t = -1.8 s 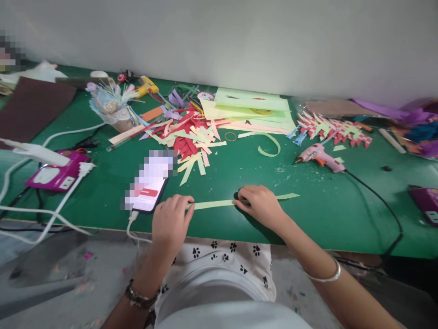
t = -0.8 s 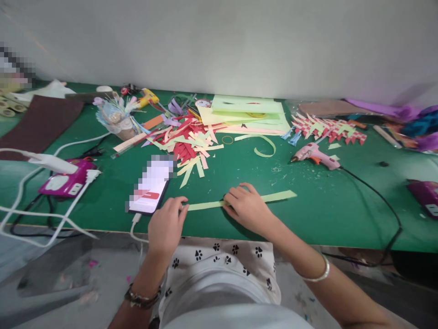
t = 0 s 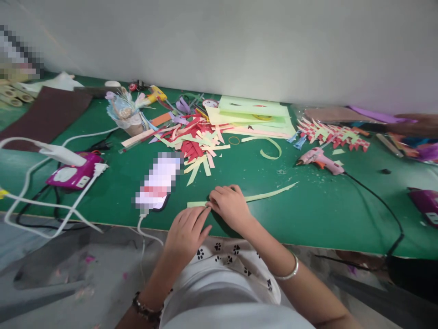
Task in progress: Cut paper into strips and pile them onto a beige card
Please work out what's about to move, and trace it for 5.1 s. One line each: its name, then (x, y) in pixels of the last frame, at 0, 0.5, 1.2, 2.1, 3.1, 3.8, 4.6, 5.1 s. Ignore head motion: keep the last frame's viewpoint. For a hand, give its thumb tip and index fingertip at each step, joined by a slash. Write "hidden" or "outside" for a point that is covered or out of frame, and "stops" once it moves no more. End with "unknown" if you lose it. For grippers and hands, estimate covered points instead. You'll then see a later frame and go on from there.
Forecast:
left hand: (207, 224)/(210, 211) (206, 227)/(205, 208) (206, 224)/(206, 205) (205, 224)/(206, 205) (246, 229)/(243, 204) (274, 234)/(265, 203) (226, 226)/(224, 201) (215, 226)/(213, 203)
right hand: (208, 203)/(213, 204) (208, 203)/(213, 203) (233, 202)/(238, 204) (264, 199)/(271, 205) (274, 197)/(278, 203) (284, 198)/(286, 203) (282, 199)/(286, 203) (276, 203)/(276, 186)

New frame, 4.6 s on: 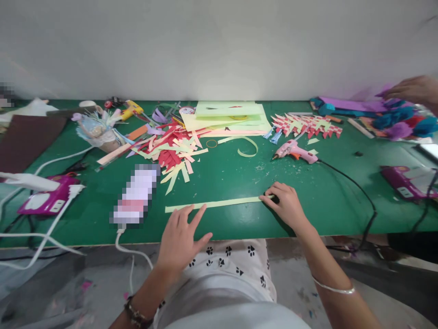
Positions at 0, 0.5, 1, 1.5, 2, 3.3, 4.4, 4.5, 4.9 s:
left hand: (208, 231)/(204, 206) (197, 232)/(194, 210) (197, 232)/(192, 210) (195, 233)/(191, 210) (217, 227)/(213, 204) (235, 233)/(228, 202) (200, 234)/(200, 205) (201, 234)/(200, 205) (184, 238)/(183, 209)
right hand: (260, 196)/(266, 200) (251, 202)/(249, 185) (209, 237)/(207, 207) (248, 221)/(242, 197) (258, 199)/(256, 198) (267, 193)/(268, 195) (250, 222)/(249, 196) (258, 219)/(258, 194) (264, 212)/(262, 195)

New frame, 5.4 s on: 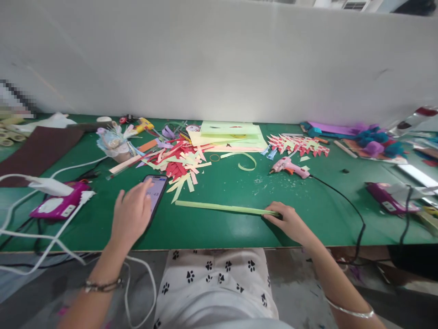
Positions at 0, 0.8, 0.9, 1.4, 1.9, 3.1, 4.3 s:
long light green paper strip: (227, 208) (207, 213) (204, 216) (209, 207) (208, 212) (211, 219) (229, 217)
left hand: (149, 197)/(155, 182) (241, 199)/(233, 209) (237, 196)/(232, 208) (240, 194)/(233, 200) (245, 194)/(240, 209) (231, 214)/(227, 229) (221, 216)/(218, 220)
right hand: (264, 214)/(264, 218) (249, 196)/(247, 199) (248, 192)/(245, 197) (248, 179)/(247, 192) (241, 188)/(246, 206) (254, 193)/(251, 190) (242, 213)/(249, 220)

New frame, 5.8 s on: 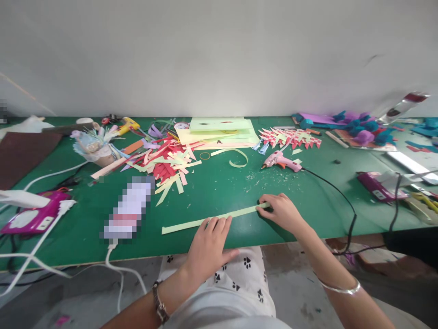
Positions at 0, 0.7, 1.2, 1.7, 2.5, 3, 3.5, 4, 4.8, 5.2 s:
long light green paper strip: (216, 218) (215, 217) (209, 218) (221, 204) (214, 212) (214, 207) (206, 212) (203, 223) (212, 221) (213, 231)
left hand: (240, 252)/(231, 218) (229, 219)/(227, 215) (232, 208)/(227, 216) (187, 203)/(186, 213) (227, 212)/(220, 222) (217, 206)/(214, 224) (210, 213)/(204, 228) (212, 217)/(206, 229) (171, 225)/(179, 213) (210, 233)/(209, 239)
right hand: (259, 206)/(262, 208) (244, 211)/(240, 211) (236, 209)/(242, 214) (257, 196)/(265, 205) (242, 206)/(241, 208) (256, 198)/(254, 207) (249, 202)/(244, 196) (228, 218)/(236, 226) (246, 221)/(246, 229) (237, 220)/(235, 229)

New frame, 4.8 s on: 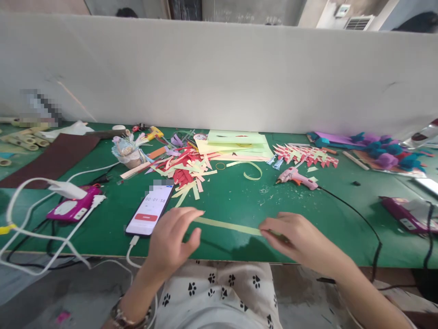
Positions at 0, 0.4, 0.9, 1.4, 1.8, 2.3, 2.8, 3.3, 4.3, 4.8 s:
long light green paper strip: (231, 227) (232, 236) (221, 232) (223, 234) (223, 230) (233, 198) (234, 196) (217, 218) (223, 234) (231, 233)
left hand: (196, 225)/(203, 215) (230, 238)/(227, 245) (218, 229)/(213, 243) (232, 234)/(228, 240) (216, 222)/(214, 234) (191, 215)/(195, 219) (177, 199)/(177, 189) (211, 195)/(214, 199) (234, 190)/(234, 203) (222, 179)/(223, 192)
right hand: (265, 231)/(264, 239) (256, 229)/(254, 238) (270, 224)/(269, 233) (242, 230)/(244, 235) (246, 225)/(249, 235) (268, 211)/(271, 225) (266, 212)/(266, 224) (228, 232)/(230, 245) (234, 172)/(229, 173) (223, 181)/(221, 185)

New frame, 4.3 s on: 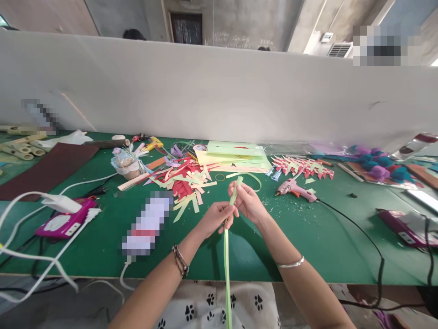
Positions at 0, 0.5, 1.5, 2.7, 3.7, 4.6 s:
long light green paper strip: (227, 251) (234, 250) (235, 258) (222, 260) (231, 245) (224, 236)
left hand: (237, 204)/(236, 218) (224, 192)/(224, 206) (226, 199)/(224, 204) (224, 196)/(218, 209) (227, 196)/(227, 209) (227, 197)/(225, 210)
right hand: (237, 185)/(230, 186) (225, 195)/(222, 198) (227, 198)/(232, 207) (223, 197)/(228, 209) (232, 190)/(237, 204) (229, 193)/(232, 207)

